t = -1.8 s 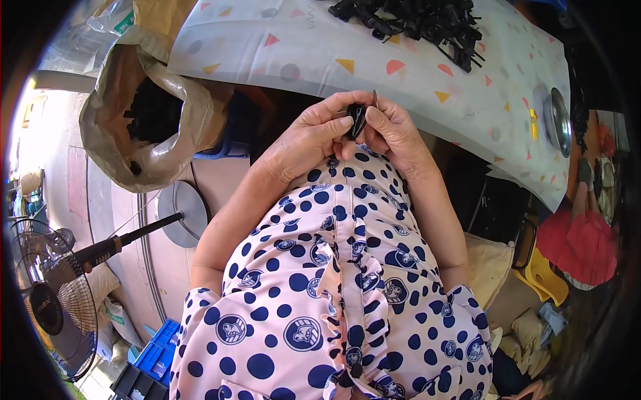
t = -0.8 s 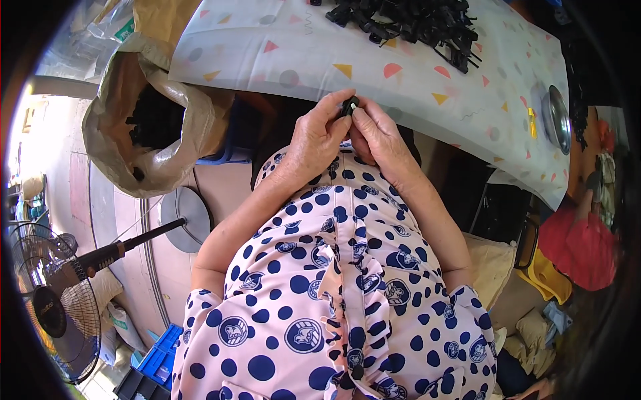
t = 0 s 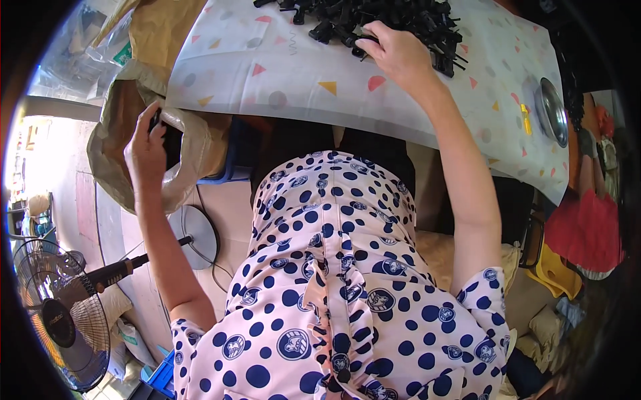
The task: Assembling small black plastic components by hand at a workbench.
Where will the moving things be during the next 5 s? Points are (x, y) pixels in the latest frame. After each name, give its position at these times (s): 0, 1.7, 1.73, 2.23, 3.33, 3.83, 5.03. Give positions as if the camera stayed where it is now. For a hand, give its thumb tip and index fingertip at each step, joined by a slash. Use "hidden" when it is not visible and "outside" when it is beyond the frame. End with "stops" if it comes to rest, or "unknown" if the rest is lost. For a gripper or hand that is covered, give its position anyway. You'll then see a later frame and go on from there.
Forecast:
thin metal trimming blade: hidden (345, 110) (345, 110) (336, 106) (336, 118) (325, 105) (369, 14)
small black plastic part: (363, 45) (342, 107) (342, 107) (325, 100) (328, 116) (316, 110) hidden
left hand: (159, 128)/(157, 105) (340, 123)/(343, 99) (340, 123)/(343, 99) (325, 114)/(324, 87) (331, 130)/(336, 105) (318, 121)/(314, 100) (366, 49)/(353, 9)
right hand: (362, 44)/(371, 36) (348, 111)/(335, 107) (347, 111)/(334, 108) (341, 109)/(332, 106) (340, 120)/(333, 129) (325, 109)/(320, 114) (357, 21)/(361, 28)

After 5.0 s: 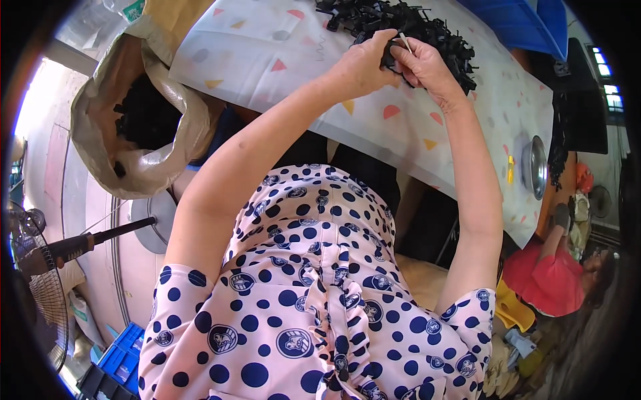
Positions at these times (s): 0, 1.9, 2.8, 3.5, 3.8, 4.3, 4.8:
thin metal trimming blade: (406, 43) (347, 127) (369, 123) (351, 125) hidden hidden hidden
small black plastic part: (390, 55) (330, 112) (353, 125) (348, 125) (175, 64) hidden hidden
small black plastic part: hidden hidden hidden (463, 112) (458, 108) (455, 104) (335, 154)
left hand: (391, 75)/(391, 33) (334, 117)/(340, 97) (347, 136)/(356, 113) (346, 134)/(361, 115) (180, 71)/(181, 43) (148, 97)/(145, 77) (332, 130)/(354, 127)
right hand: (393, 46)/(393, 53) (360, 126)/(349, 122) (375, 130)/(354, 122) (361, 127)/(348, 117) (440, 105)/(452, 103) (447, 112)/(449, 110) (360, 150)/(353, 135)

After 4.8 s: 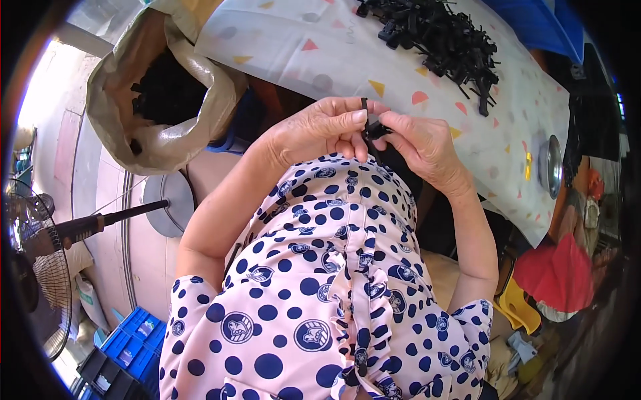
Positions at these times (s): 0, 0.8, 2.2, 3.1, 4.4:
thin metal trimming blade: hidden (380, 138) (407, 129) (391, 123) hidden
small black plastic part: (374, 129) (391, 136) (407, 142) (413, 126) hidden
left hand: (366, 110)/(384, 110) (369, 144)/(380, 123) (386, 145)/(401, 128) (381, 130)/(393, 110) (308, 59)/(315, 43)
right hand: (390, 133)/(385, 117) (385, 141)/(377, 141) (393, 132)/(381, 121) (396, 127)/(380, 116) (496, 112)/(501, 104)

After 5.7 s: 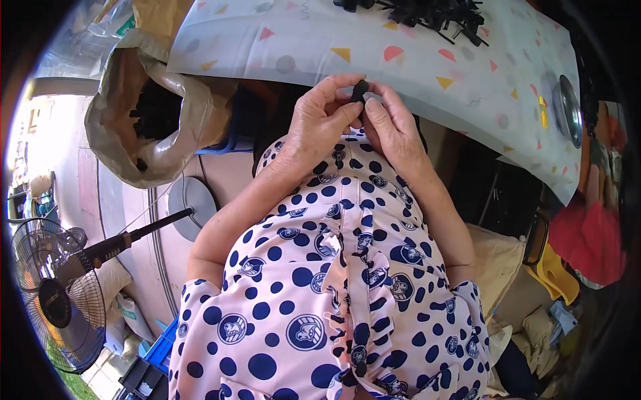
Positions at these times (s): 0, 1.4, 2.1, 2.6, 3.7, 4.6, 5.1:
thin metal trimming blade: (366, 97) (382, 84) (346, 102) hidden hidden (367, 94) (360, 89)
small black plastic part: (360, 92) (353, 99) (338, 102) (337, 103) hidden hidden hidden
small black plastic part: hidden hidden hidden hidden (403, 82) (364, 89) (355, 90)
left hand: (361, 108)/(362, 81) (349, 101)/(357, 80) (342, 114)/(344, 96) (339, 112)/(340, 94) (371, 68)/(389, 76) (360, 103)/(365, 80) (350, 98)/(361, 75)
right hand: (370, 100)/(357, 87) (372, 91)/(364, 92) (351, 104)/(345, 113) (344, 107)/(343, 108) (420, 86)/(417, 71) (371, 95)/(358, 86) (362, 92)/(349, 86)

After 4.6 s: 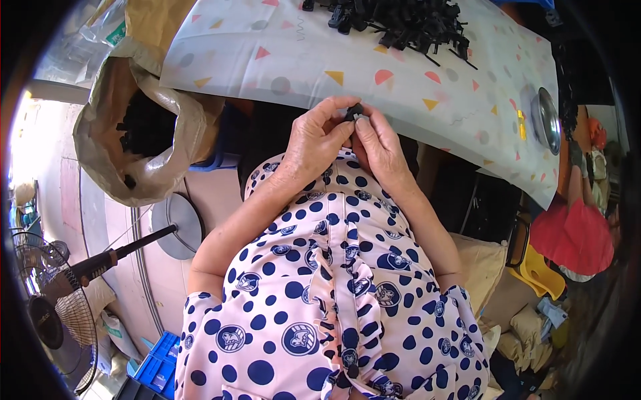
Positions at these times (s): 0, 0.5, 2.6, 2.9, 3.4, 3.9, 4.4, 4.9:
small black plastic part: (354, 112) (345, 113) (340, 120) (328, 134) (328, 144) hidden hidden hidden
small black plastic part: (461, 47) (461, 47) (461, 47) (461, 47) (468, 71) (364, 96) (362, 107) (365, 112)
left hand: (350, 126)/(355, 103) (340, 120)/(351, 99) (341, 127)/(342, 113) (333, 110)/(336, 123) (342, 121)/(350, 120) (358, 102)/(366, 88) (364, 121)/(364, 98) (357, 125)/(365, 103)
right hand: (362, 119)/(348, 108) (352, 115)/(339, 108) (347, 124)/(341, 124) (452, 73)/(457, 68) (473, 89)/(475, 87) (371, 125)/(373, 116) (383, 122)/(371, 110) (372, 117)/(359, 106)

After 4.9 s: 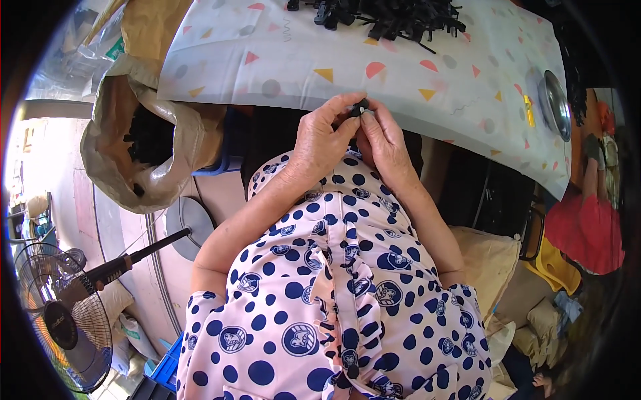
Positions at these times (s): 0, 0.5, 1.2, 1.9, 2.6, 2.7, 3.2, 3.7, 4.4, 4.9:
thin metal trimming blade: (362, 111) (354, 107) (375, 105) (346, 121) hidden hidden hidden hidden hidden (354, 111)
small black plastic part: (358, 107) (351, 108) (355, 118) (336, 120) (126, 109) (124, 115) hidden hidden hidden hidden
small black plastic part: hidden hidden hidden hidden (420, 37) (420, 37) (429, 60) (350, 94) (346, 105) (352, 108)
left hand: (353, 122)/(359, 98) (347, 115)/(354, 96) (350, 122)/(355, 104) (343, 131)/(342, 112) (139, 108)/(129, 100) (129, 116)/(120, 107) (298, 87)/(300, 67) (335, 105)/(346, 83) (347, 119)/(346, 99) (347, 124)/(351, 101)
right hand: (365, 112)/(353, 102) (358, 111)/(348, 104) (362, 115)/(357, 115) (350, 126)/(343, 127) (425, 53)/(430, 47) (429, 52)/(434, 47) (450, 78)/(452, 75) (360, 120)/(362, 117) (370, 124)/(364, 116) (360, 107)/(348, 98)

